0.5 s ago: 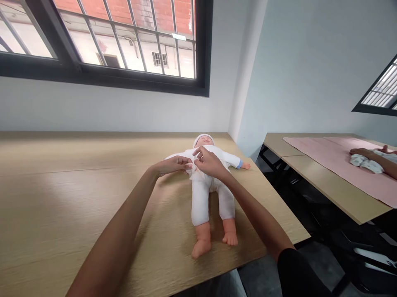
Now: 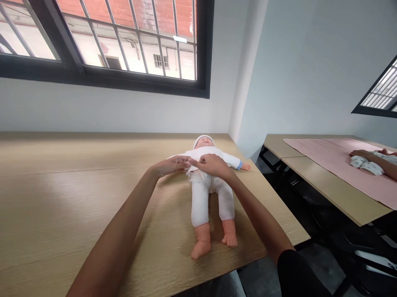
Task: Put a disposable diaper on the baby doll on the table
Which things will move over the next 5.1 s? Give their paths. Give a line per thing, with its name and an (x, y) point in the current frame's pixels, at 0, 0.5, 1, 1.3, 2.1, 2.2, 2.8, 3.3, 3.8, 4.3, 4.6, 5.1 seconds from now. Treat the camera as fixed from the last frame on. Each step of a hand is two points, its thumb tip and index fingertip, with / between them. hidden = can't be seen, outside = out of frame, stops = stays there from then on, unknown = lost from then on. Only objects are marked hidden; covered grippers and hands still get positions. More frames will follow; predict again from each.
left hand: (194, 166)/(190, 170) (192, 170)/(191, 172) (196, 167)/(192, 170) (197, 166)/(193, 171) (200, 163)/(193, 167) (202, 162)/(191, 167) (197, 163)/(190, 164) (203, 163)/(192, 167) (203, 159)/(201, 160) (206, 165)/(205, 166) (206, 166)/(205, 166) (206, 166)/(202, 163)
right hand: (193, 164)/(204, 172) (197, 160)/(198, 164) (202, 159)/(207, 166) unknown

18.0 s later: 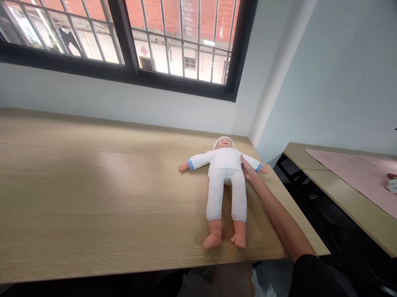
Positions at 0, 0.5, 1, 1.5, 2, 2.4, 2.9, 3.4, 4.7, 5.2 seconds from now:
baby doll in white outfit: (226, 173) (226, 173) (226, 173) (229, 172) (229, 171) (230, 170) (240, 157) (234, 153) (235, 171) (235, 170)
white disposable diaper: hidden hidden (241, 273) (243, 277) (299, 266) (348, 191) (267, 213) (234, 204) hidden hidden

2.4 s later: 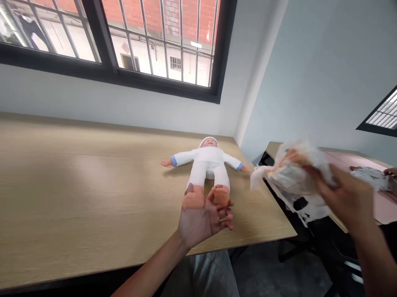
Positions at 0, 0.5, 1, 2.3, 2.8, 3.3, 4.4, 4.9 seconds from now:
baby doll in white outfit: (209, 167) (218, 155) (212, 152) (213, 168) stops
white disposable diaper: (297, 177) (244, 206) (214, 199) hidden hidden (214, 191) (212, 193) (214, 198)
left hand: (194, 182)/(222, 193) (219, 137)/(239, 147) (214, 126)/(234, 138) (208, 205)/(227, 208) (208, 205)/(227, 207) (209, 202)/(227, 206) (198, 214)/(221, 214) (182, 215)/(189, 222)
right hand: (309, 175)/(315, 178) (238, 237)/(223, 221) (219, 228)/(203, 214) unknown

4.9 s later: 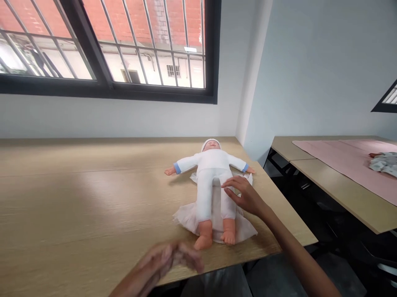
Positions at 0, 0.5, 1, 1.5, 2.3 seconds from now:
white disposable diaper: (216, 206) (216, 206) (216, 206) (214, 208) (211, 199)
left hand: (179, 235)/(187, 243) (220, 190)/(209, 170) (205, 198)/(208, 167) stops
right hand: (225, 190)/(221, 190) (219, 189)/(226, 173) (232, 188)/(225, 174) (239, 198)/(226, 197) (232, 195)/(226, 193)

